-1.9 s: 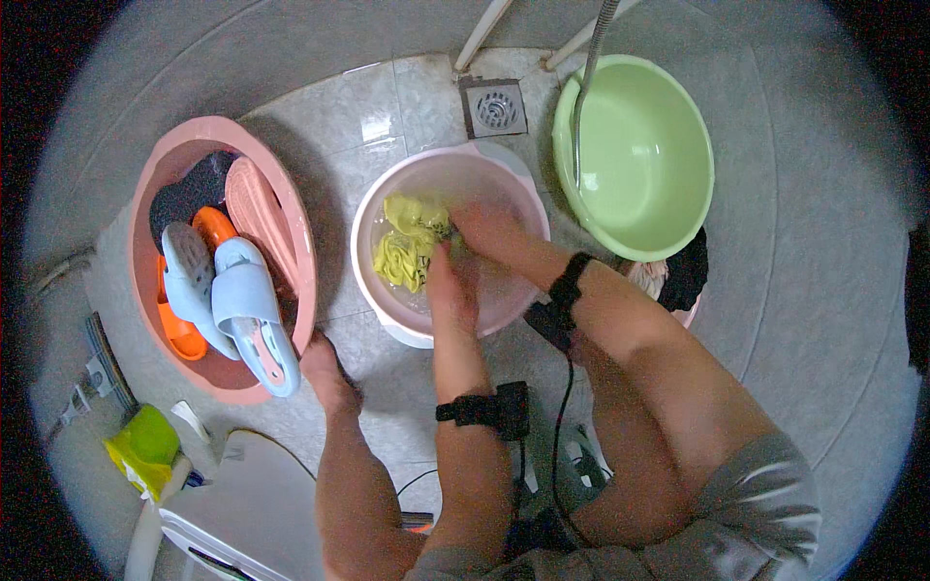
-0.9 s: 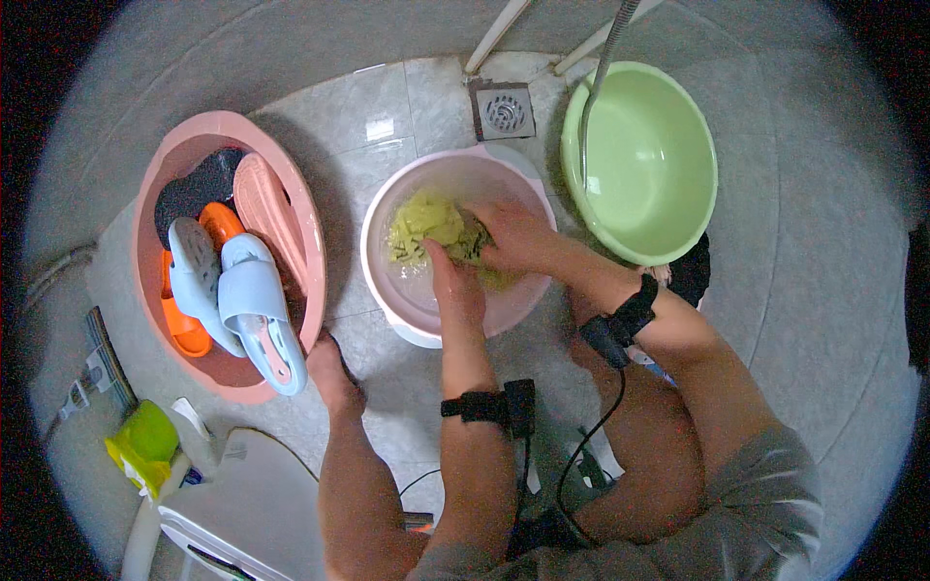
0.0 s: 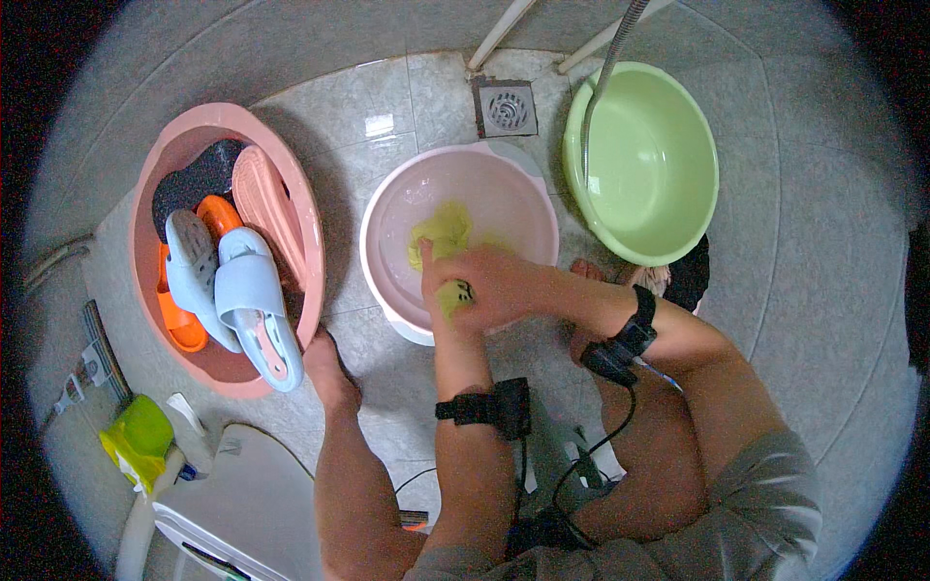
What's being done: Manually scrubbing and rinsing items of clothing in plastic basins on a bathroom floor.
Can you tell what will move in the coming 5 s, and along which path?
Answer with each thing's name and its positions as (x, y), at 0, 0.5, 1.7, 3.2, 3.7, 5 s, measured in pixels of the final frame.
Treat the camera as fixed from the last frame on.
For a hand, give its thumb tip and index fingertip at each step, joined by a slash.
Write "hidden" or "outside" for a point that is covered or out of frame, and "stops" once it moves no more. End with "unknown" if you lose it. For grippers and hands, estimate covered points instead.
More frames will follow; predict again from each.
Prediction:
yellow-green printed garment: (449, 247) (457, 245) (456, 260) (455, 248) (447, 250) (440, 230)
left hand: (423, 242)/(452, 225) (403, 243)/(391, 238) (405, 236)/(423, 226) (400, 232)/(411, 224) (404, 240)/(433, 228) (438, 258)/(409, 254)
right hand: (461, 311)/(440, 289) (475, 213)/(473, 200) (448, 220)/(455, 219) (468, 219)/(471, 202) (452, 265)/(441, 241) (477, 228)/(482, 205)

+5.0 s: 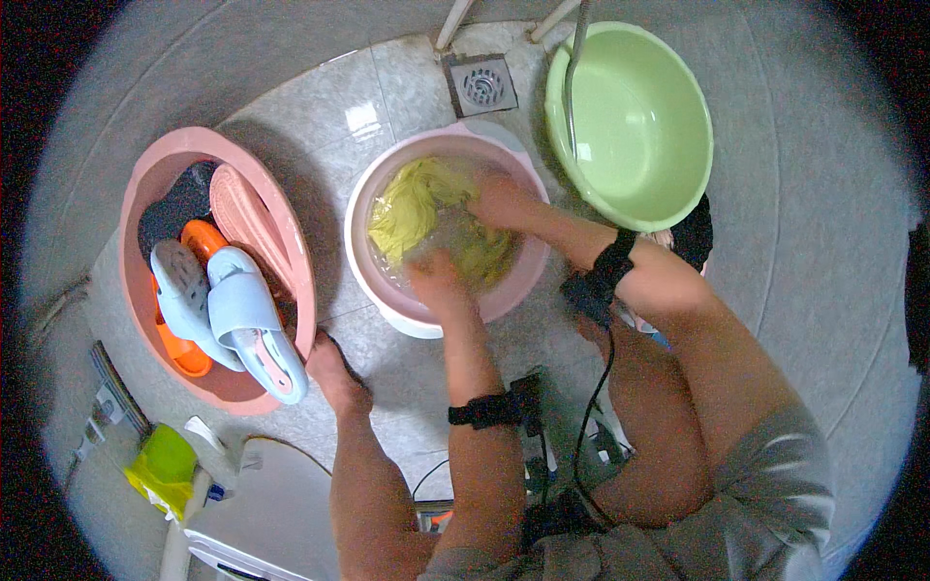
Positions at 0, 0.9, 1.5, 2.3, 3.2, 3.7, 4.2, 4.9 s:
yellow-green printed garment: (432, 218) (429, 224) (408, 230) (420, 225) (421, 236) (430, 234) (422, 242) (427, 228)
left hand: (433, 247)/(404, 246) (431, 255)/(430, 247) (419, 243)/(442, 221) (421, 238)/(437, 216) (410, 243)/(420, 228) (433, 243)/(434, 226) (393, 252)/(415, 233) (411, 231)/(438, 207)
right hand: (469, 212)/(472, 187) (464, 198)/(462, 186) (444, 270)/(452, 251) (470, 218)/(461, 197) (451, 308)/(443, 282) (475, 217)/(471, 192) (445, 221)/(435, 208) (452, 244)/(456, 232)

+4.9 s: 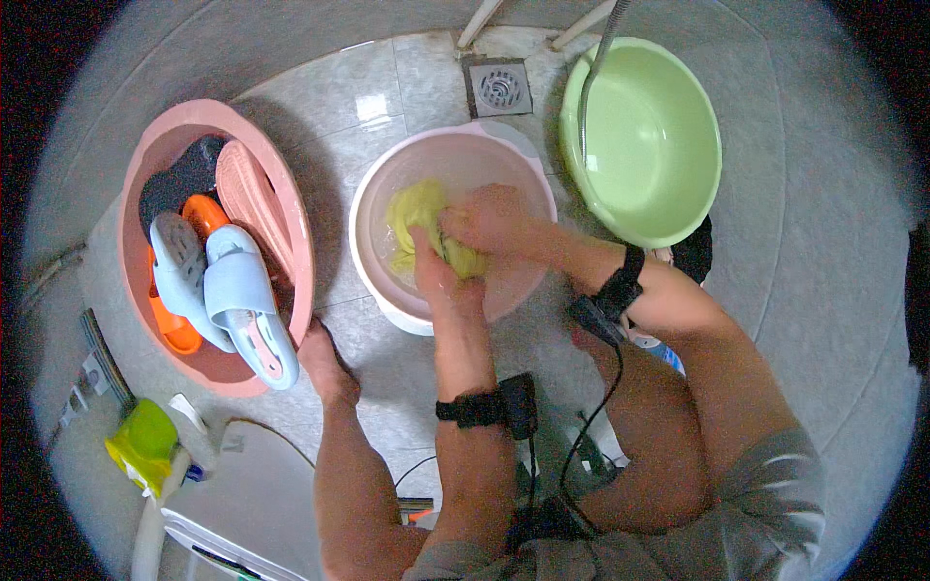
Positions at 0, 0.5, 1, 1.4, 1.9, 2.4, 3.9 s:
yellow-green printed garment: (430, 225) (418, 226) (459, 227) (461, 230) (425, 212) (440, 246) (451, 225)
left hand: (414, 227)/(443, 205) (425, 231)/(436, 213) (400, 229)/(432, 211) (420, 217)/(454, 195) (421, 227)/(385, 223) (392, 237)/(432, 207) (422, 249)/(362, 231)
right hand: (454, 244)/(459, 232) (440, 210)/(434, 190) (467, 305)/(444, 273) (452, 293)/(441, 268) (467, 216)/(455, 171) (454, 275)/(438, 244) (525, 174)/(512, 156)

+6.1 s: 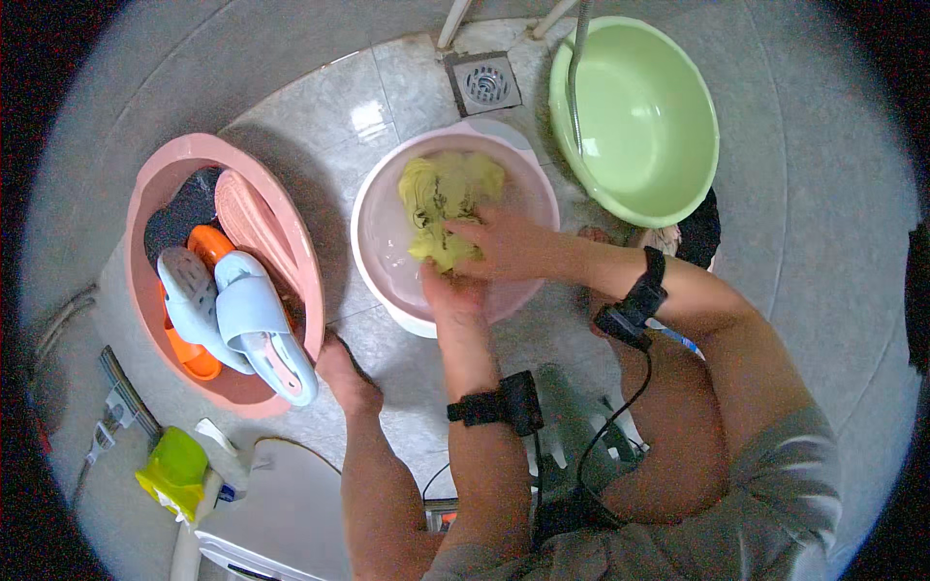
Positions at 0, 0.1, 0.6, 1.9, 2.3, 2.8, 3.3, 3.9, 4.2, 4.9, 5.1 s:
yellow-green printed garment: (446, 205) (463, 198) (477, 206) (483, 216) (524, 212) (478, 203) (464, 197) (473, 235) (486, 236) (452, 225) (462, 216)
left hand: (440, 239)/(458, 211) (466, 241)/(487, 223) (440, 213)/(463, 193) (418, 214)/(455, 191) (413, 226)/(437, 190) (450, 209)/(426, 188) (469, 207)/(462, 201) (411, 264)/(437, 188) (464, 214)/(450, 201) (443, 198)/(430, 197) (412, 199)/(426, 189)
right hand: (477, 249)/(457, 222) (485, 242)/(462, 213) (527, 245)/(500, 239) (538, 229)/(495, 208) (629, 188)/(587, 168) (529, 174)/(488, 201) (484, 175)/(452, 187) (509, 228)/(479, 239) (510, 276)/(502, 263) (491, 253)/(482, 200) (469, 258)/(456, 218)

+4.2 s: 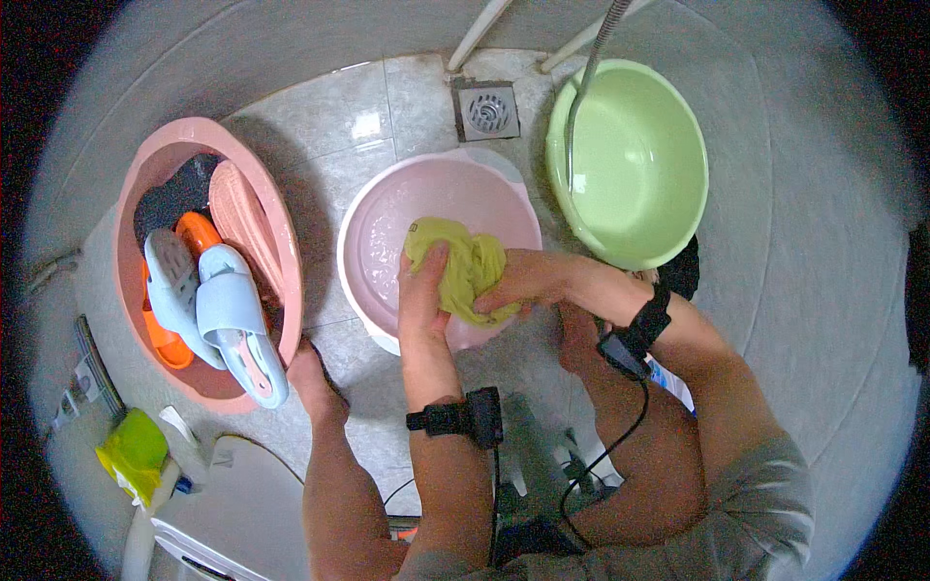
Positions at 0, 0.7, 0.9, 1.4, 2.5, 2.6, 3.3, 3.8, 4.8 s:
yellow-green printed garment: (461, 266) (427, 253) (439, 246) (453, 280) (426, 245) (440, 206) (659, 227) (618, 238) (644, 242)
black garment: (680, 270) (680, 270) (680, 270) (680, 270) (680, 270) (680, 270) (683, 285) (725, 271) (615, 188)
left hand: (441, 242)/(429, 228) (422, 223)/(410, 221) (393, 222)/(407, 213) (356, 285)/(392, 216) (388, 202)/(377, 208) (411, 171)/(379, 183) (621, 212)/(596, 191) (580, 231)/(554, 200) (617, 237)/(570, 202)
right hand: (480, 308)/(473, 294) (464, 283)/(461, 230) (442, 286)/(433, 246) (477, 253)/(449, 292) (427, 277)/(434, 232) (434, 242)/(446, 194) (675, 259)/(695, 258) (732, 282)/(745, 269) (617, 156)/(606, 135)

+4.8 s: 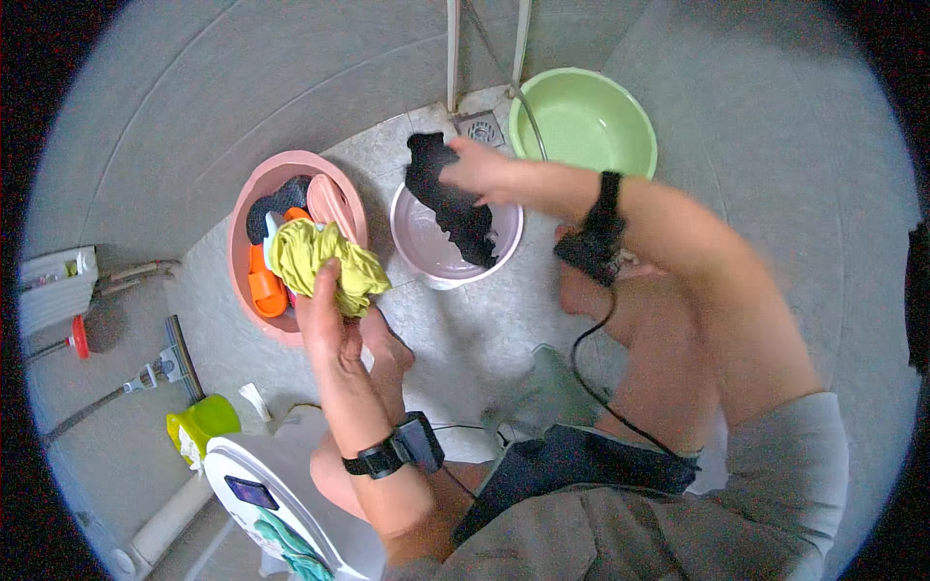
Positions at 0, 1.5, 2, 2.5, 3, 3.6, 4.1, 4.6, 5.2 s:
yellow-green printed garment: (325, 261) (321, 285) (326, 270) stops
black garment: (452, 203) (429, 234) (429, 234) (447, 193) (475, 181) (475, 197) (468, 192) (438, 213) (396, 221)
left hand: (334, 261)/(324, 245) (316, 271)/(326, 268) (327, 258)/(331, 258) (474, 211)/(453, 205) (489, 223)/(485, 201) (515, 211)/(516, 210) (460, 229)/(461, 229) (443, 273)/(425, 258) (417, 197)/(392, 197)
right hand: (441, 174)/(442, 156) (355, 204)/(366, 152) (357, 196)/(369, 147) (469, 177)/(465, 155) (493, 198)/(475, 182) (486, 170)/(484, 157) (529, 116)/(521, 118) (486, 79)/(491, 78) (440, 120)/(425, 68)

